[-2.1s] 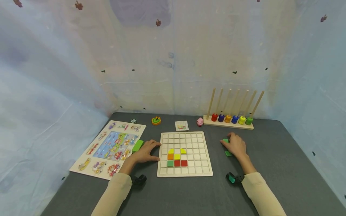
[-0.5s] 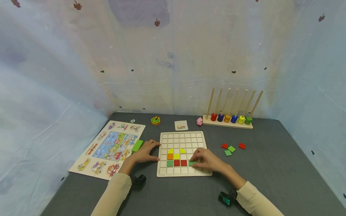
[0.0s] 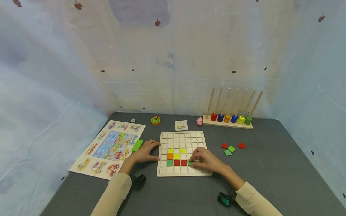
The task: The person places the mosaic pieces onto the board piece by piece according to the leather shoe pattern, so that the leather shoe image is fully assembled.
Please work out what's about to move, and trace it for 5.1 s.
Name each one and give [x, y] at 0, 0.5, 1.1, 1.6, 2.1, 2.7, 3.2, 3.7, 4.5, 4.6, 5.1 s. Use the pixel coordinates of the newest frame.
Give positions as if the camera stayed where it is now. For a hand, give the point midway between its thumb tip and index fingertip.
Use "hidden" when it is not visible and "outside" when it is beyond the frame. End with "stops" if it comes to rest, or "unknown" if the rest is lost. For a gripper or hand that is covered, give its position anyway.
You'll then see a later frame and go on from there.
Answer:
green square mosaic tile: [228, 153] [228, 153] [228, 153] [227, 152] [219, 150] [198, 163] stops
right hand: [189, 164] [205, 154] [222, 153] [226, 153] [216, 152] [196, 165] [196, 164] [205, 154] [227, 147] stops

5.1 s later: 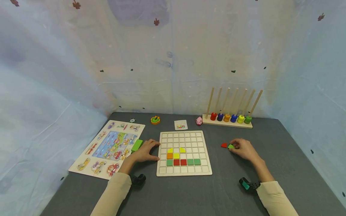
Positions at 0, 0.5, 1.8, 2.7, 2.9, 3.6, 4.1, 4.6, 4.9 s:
lime green square mosaic tile: [231, 147] [205, 149] [183, 156] stops
red square mosaic tile: [242, 146] [242, 146] [242, 146] [242, 146] [242, 146] [242, 146] [241, 145] [231, 141] [217, 141]
right hand: [228, 147] [202, 150] [181, 158] [208, 146] [215, 144] [233, 144] [239, 146] [229, 142] [214, 142]

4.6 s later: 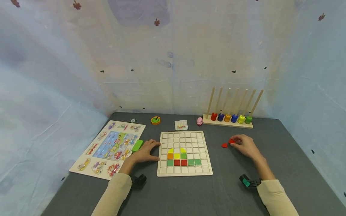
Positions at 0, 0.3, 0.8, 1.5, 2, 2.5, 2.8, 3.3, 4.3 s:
red square mosaic tile: [232, 141] [217, 141] [197, 150] [190, 156] stops
red wedge-shaped mosaic tile: [225, 146] [225, 146] [225, 146] [225, 146] [225, 146] [225, 146] [224, 146] [224, 145] [205, 151]
right hand: [229, 142] [215, 143] [194, 151] [189, 158] [190, 156] [208, 146] [216, 145] [222, 145] [205, 149]

